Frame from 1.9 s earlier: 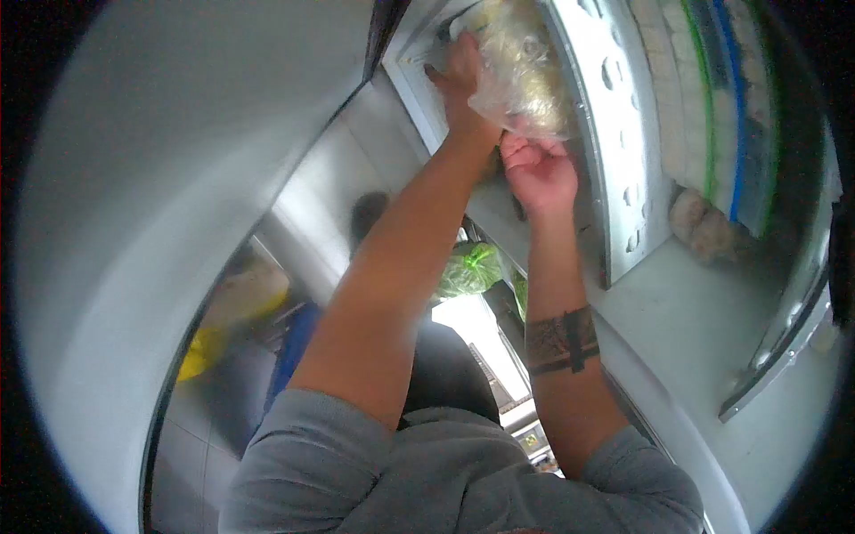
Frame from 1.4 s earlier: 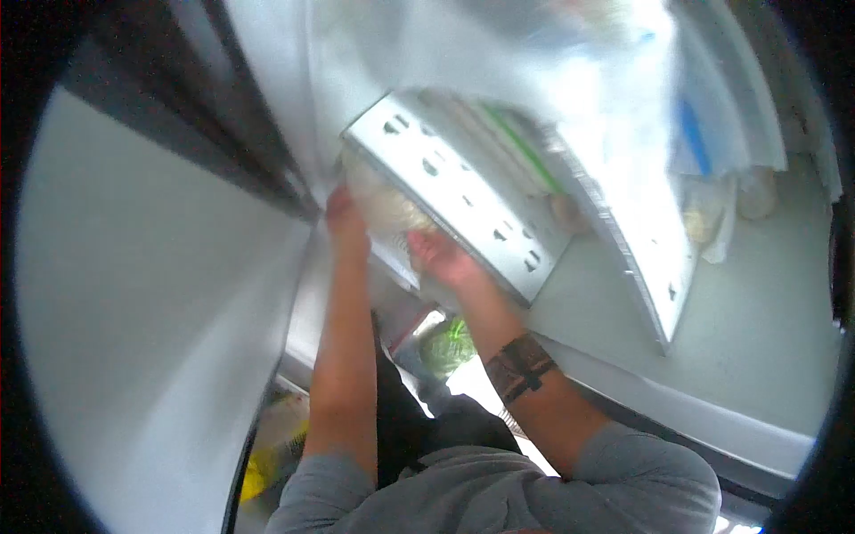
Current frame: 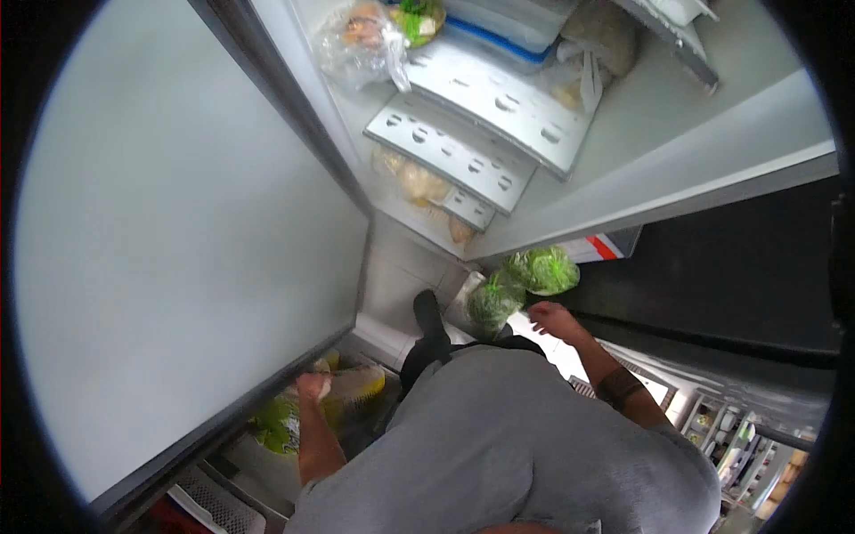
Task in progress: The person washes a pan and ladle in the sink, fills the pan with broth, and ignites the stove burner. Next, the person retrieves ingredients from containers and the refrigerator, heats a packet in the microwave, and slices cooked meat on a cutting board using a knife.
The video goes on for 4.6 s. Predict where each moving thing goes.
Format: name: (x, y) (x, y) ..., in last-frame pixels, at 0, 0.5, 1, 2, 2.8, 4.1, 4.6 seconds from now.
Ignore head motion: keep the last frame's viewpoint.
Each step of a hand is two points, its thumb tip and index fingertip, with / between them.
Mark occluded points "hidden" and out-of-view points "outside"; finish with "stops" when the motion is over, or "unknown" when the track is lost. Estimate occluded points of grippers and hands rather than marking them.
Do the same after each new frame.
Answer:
small clear packet of noodles: (322, 384) (333, 388) (451, 409) (636, 404) (698, 448) (766, 347) (778, 269)
refrigerator door: (187, 250) (190, 219) (220, 204) hidden hidden hidden hidden
left hand: (328, 371)/(319, 371) (336, 368)/(324, 362) (461, 342)/(450, 329) (641, 414)/(643, 405) (706, 444)/(707, 440) (768, 351)/(770, 343) (781, 272)/(779, 268)
right hand: (530, 313)/(528, 314) (578, 389)/(575, 388) (595, 433)/(596, 425) (614, 475)/(609, 475) (706, 444)/(703, 440) (766, 347)/(764, 343) (783, 271)/(780, 266)

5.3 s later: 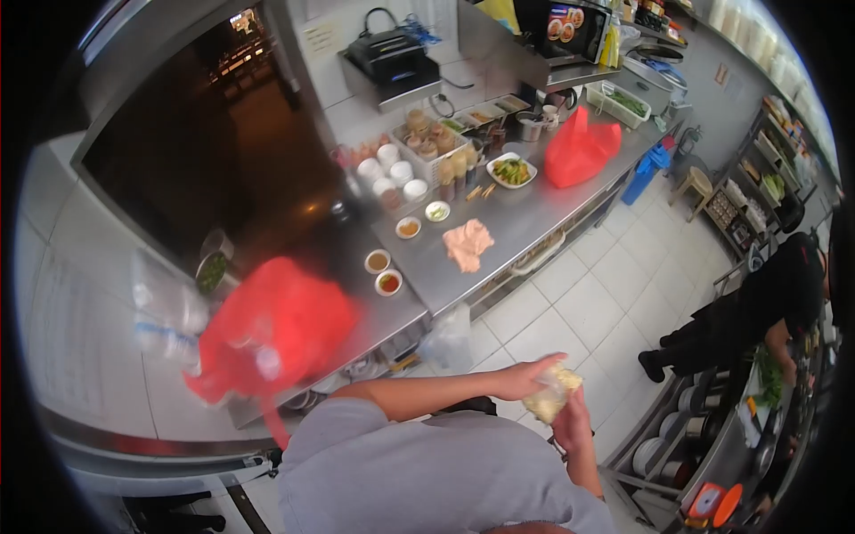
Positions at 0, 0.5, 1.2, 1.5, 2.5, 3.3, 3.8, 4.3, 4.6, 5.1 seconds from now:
small clear packet of noodles: (552, 394) (661, 260) (663, 166) (657, 140) (570, 30) hidden hidden hidden hidden hidden
black microwave door: (572, 29) (572, 29) (567, 33) (577, 33) (581, 71) (563, 32) stops
left hand: (548, 384)/(559, 353) (661, 216)/(657, 207) (612, 48)/(599, 35) (618, 46)/(608, 41) (640, 99)/(632, 98) (624, 86)/(619, 78) (654, 185)/(649, 186) (636, 209)/(629, 211) (615, 239)/(610, 243) (601, 323)/(603, 331)
right hand: (571, 387)/(563, 375) (672, 253)/(664, 242) (668, 156)/(655, 154) (661, 133)/(649, 131) (611, 61)/(603, 61) (604, 39)/(602, 43) (604, 42)/(608, 40) (604, 39)/(604, 38) (603, 36)/(601, 39) (644, 114)/(621, 114)

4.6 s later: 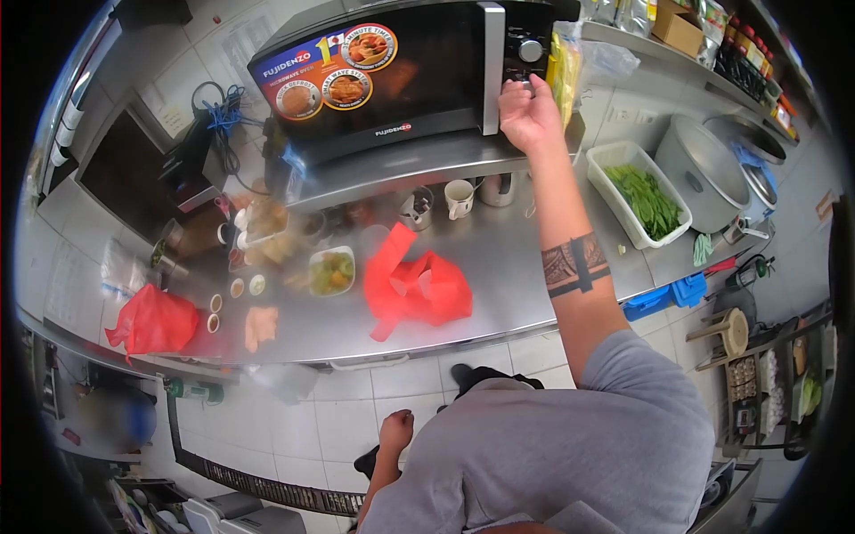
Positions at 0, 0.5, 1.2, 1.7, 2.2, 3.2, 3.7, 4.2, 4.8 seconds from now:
white bowl: hidden hidden hidden hidden hidden hidden (160, 503) (142, 461) (141, 467)
left hand: (411, 413)/(410, 410) (368, 463)/(370, 470) (281, 499)/(287, 503) (211, 487)/(217, 490) (191, 484)/(196, 485) outside (156, 498)/(160, 500) (135, 455)/(139, 455) (135, 460)/(138, 460)
right hand: (534, 68)/(512, 76) (304, 348)/(285, 319) (192, 419)/(195, 409) (137, 419)/(136, 413) (135, 417)/(135, 413) (146, 501)/(149, 500) (144, 495)/(147, 495) (145, 500)/(147, 501) (136, 479)/(136, 480)

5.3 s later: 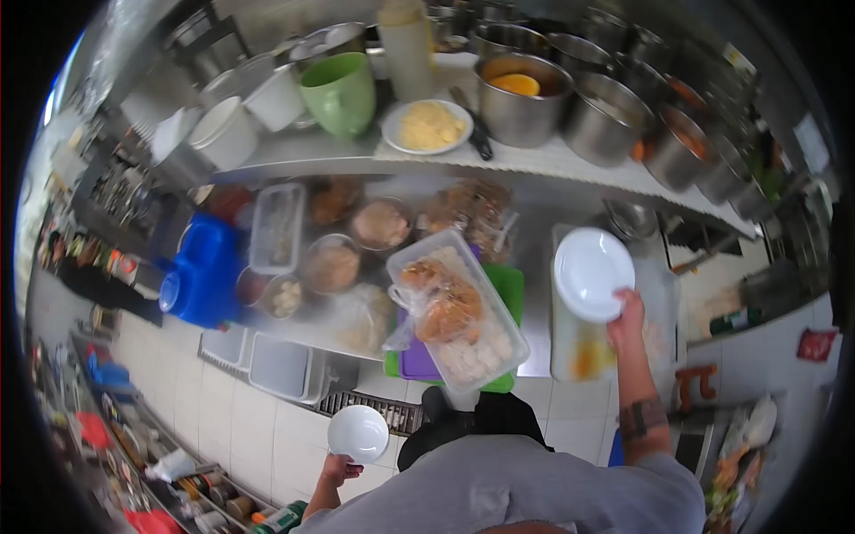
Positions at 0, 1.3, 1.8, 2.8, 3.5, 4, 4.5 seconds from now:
white bowl: (358, 434) (267, 422) (283, 461) (290, 420) (521, 250) (556, 184) (559, 176)
white plate: (593, 274) hidden hidden (554, 194) stops
left hand: (350, 456)/(355, 454) (272, 443)/(279, 443) (284, 469)/(291, 468) (286, 445)/(292, 444) (495, 274)/(485, 276) (547, 186)/(543, 186) (569, 243)/(555, 235)
right hand: (617, 292)/(618, 282) (165, 111)/(184, 101) (145, 99)/(152, 97) (567, 175)/(569, 172) (557, 195)/(560, 192) (688, 297)/(687, 295) (659, 367)/(658, 358)

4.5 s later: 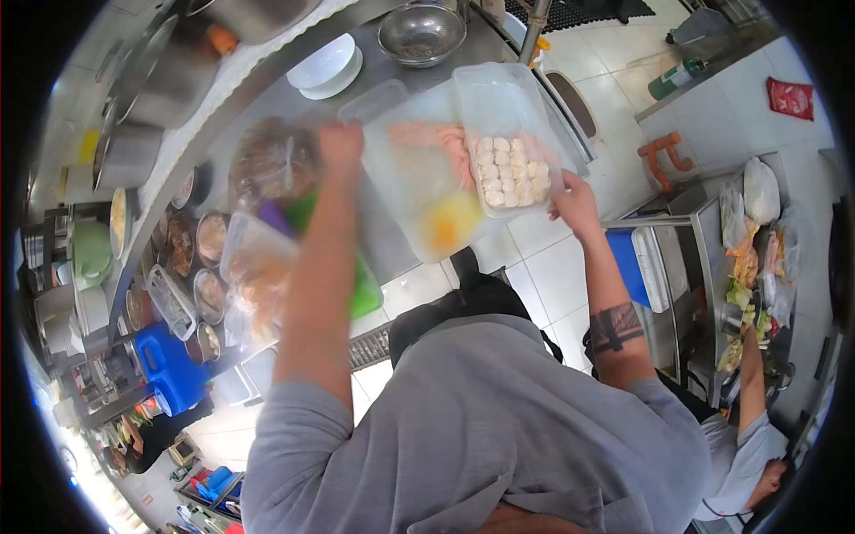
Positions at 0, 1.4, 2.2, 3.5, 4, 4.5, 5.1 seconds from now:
clear tub of dumplings: (505, 139) (355, 177) stops
pink cloth: (438, 142) (432, 123) (472, 70) stops
white cutting board: (438, 180) (471, 165) (475, 156) stops
white basket of yellow strips: (132, 291) (132, 291) (132, 291) (132, 291) (132, 291) (130, 264) (134, 275)
left hand: (353, 120)/(339, 122) (477, 275)/(483, 254) (411, 366)/(411, 355) (184, 388)/(161, 379) (203, 383)/(198, 379) (175, 364)/(167, 359) (139, 267)/(137, 261)
right hand: (551, 189)/(547, 175) (473, 121)/(463, 113) (473, 77)/(457, 61) (203, 405)/(180, 394) (136, 297)/(133, 283) (129, 258)/(130, 250) (133, 248)/(134, 239)

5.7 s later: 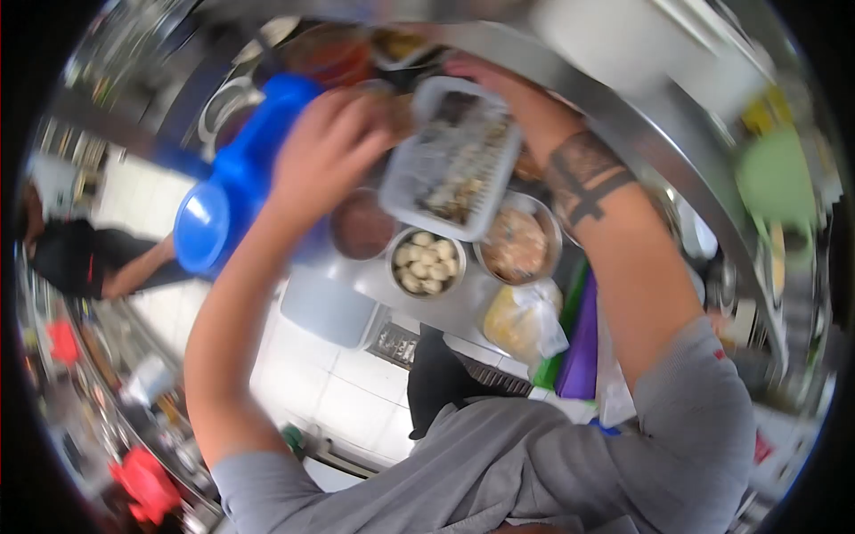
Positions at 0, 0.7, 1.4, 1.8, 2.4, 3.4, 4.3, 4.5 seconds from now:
piece of cooked meat: (391, 113) (643, 461) (684, 388) (682, 390) (695, 378) (736, 401) hidden hidden
knife with yellow-orange handle: hidden (726, 434) (714, 380) (716, 418) (721, 405) (763, 374) (753, 409) (736, 413)
left hand: (365, 144)/(380, 120) (651, 456)/(654, 448) (679, 399)/(688, 389) (695, 379)/(681, 383) (696, 384)/(703, 367) (763, 326)/(763, 320) (758, 332)/(752, 325) (755, 384)/(752, 381)
right hand: (447, 69)/(450, 63) (678, 439)/(675, 433) (718, 362)/(712, 356) (691, 441)/(689, 432) (697, 408)/(693, 411) (750, 364)/(747, 364) (731, 418)/(729, 420) (712, 424)/(712, 423)

